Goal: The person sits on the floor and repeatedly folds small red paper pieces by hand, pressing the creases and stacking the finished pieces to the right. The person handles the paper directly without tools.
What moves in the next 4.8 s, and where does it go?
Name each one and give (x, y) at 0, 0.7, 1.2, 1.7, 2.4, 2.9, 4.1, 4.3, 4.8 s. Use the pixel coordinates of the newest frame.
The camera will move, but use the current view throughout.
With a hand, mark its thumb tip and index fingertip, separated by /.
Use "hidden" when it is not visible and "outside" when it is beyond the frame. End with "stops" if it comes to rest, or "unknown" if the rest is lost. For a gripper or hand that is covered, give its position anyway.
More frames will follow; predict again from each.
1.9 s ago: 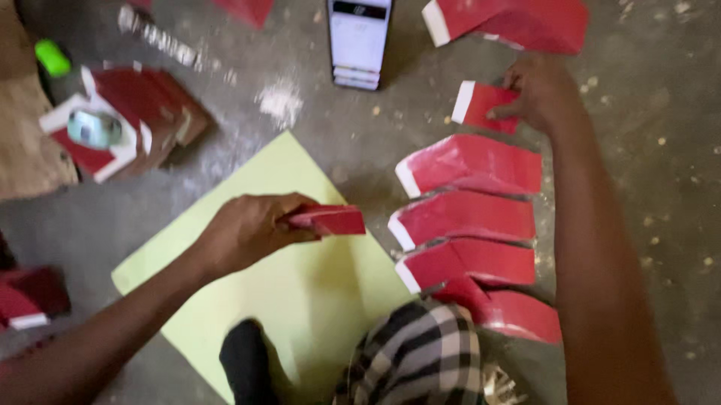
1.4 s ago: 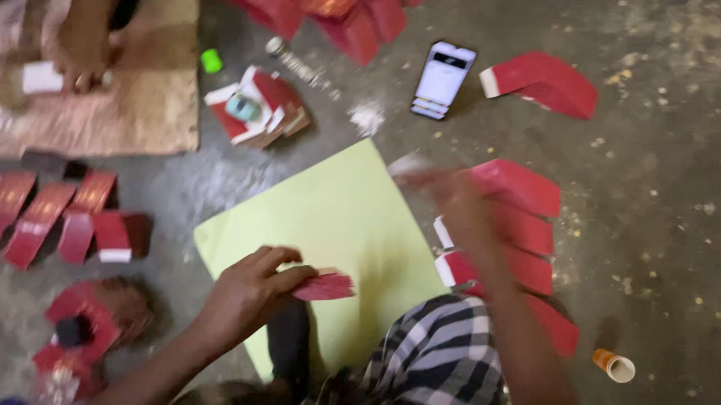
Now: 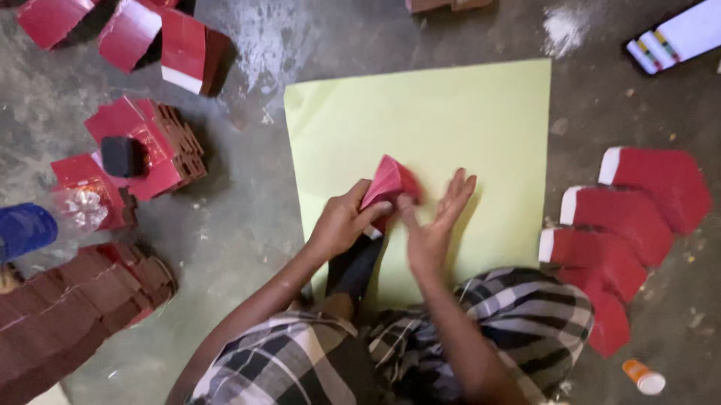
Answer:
stack of folded red paper pieces: (389, 189) (394, 220) (382, 188) (372, 187) (369, 181) (382, 177) (369, 173) stops
left hand: (381, 207)/(381, 190) (376, 223)/(387, 207) (366, 216)/(365, 176) (354, 180)/(359, 176) (354, 179)/(360, 171) (356, 179)/(359, 171) (365, 191)/(354, 150) (364, 195)/(354, 150) (359, 193)/(349, 156)
right hand: (401, 200)/(449, 165) (428, 204)/(450, 171) (377, 226)/(396, 173) (384, 216)/(419, 175) (378, 203)/(411, 165) (394, 215)/(408, 171) (362, 234)/(376, 200) (363, 223)/(377, 200) (368, 221)/(374, 189)

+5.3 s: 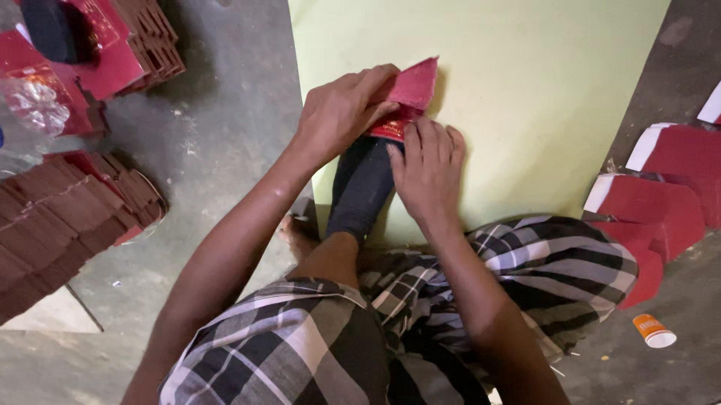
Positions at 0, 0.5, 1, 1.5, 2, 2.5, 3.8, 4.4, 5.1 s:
stack of folded red paper pieces: (408, 96) (417, 107) (402, 127) (401, 119) (390, 110) (392, 119) (422, 106) (395, 116) (406, 128)
left hand: (398, 109)/(391, 68) (385, 88)/(396, 92) (387, 103)/(388, 96) (388, 82)/(385, 80) (385, 64)/(369, 76) (376, 81)/(370, 92) (419, 134)/(406, 103) (385, 121)/(382, 83) (385, 102)/(389, 101)
right hand: (388, 147)/(412, 122) (467, 128)/(475, 71) (393, 142)/(431, 91) (393, 138)/(426, 91) (393, 135)/(426, 91) (392, 143)/(419, 96) (493, 82)/(440, 87) (400, 167)/(453, 113) (443, 153)/(451, 81)

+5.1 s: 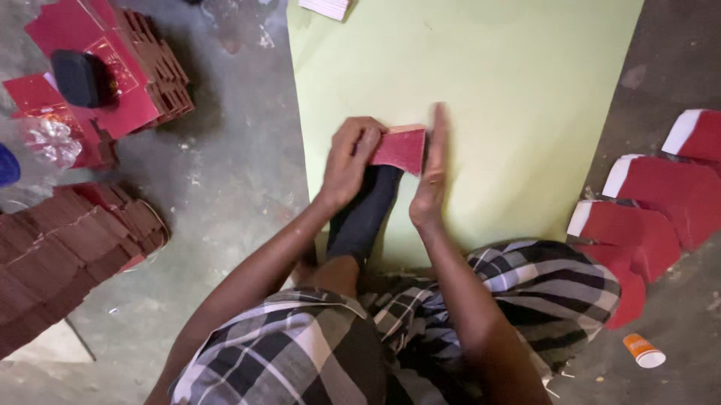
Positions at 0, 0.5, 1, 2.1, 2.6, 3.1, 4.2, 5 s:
stack of folded red paper pieces: (399, 149) (388, 133) (348, 131) outside outside outside outside outside
red paper stack with fanned white tabs: (326, 8) (326, 8) (326, 8) (326, 8) (326, 8) (326, 8) outside outside
left hand: (379, 125)/(383, 124) (378, 141)/(374, 106) (346, 158)/(340, 125) outside outside outside outside outside
right hand: (432, 172)/(439, 107) (421, 172)/(426, 115) (369, 150)/(434, 94) unknown

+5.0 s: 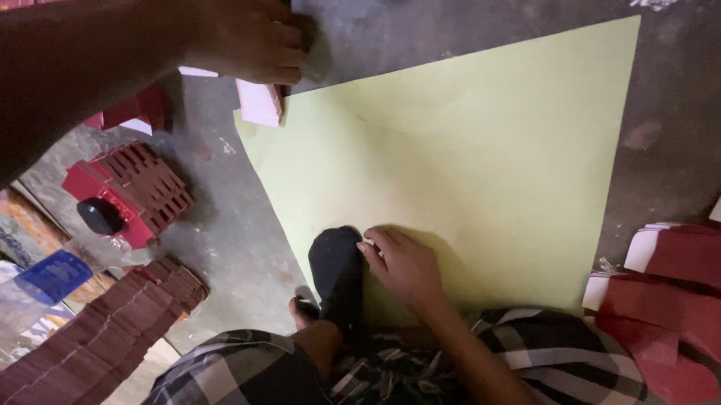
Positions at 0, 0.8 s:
red paper stack with fanned white tabs: (261, 99) (371, 196)
left hand: (249, 68)/(276, 62) (347, 230)/(336, 189)
right hand: (361, 248)/(369, 239) (372, 259)/(378, 223)

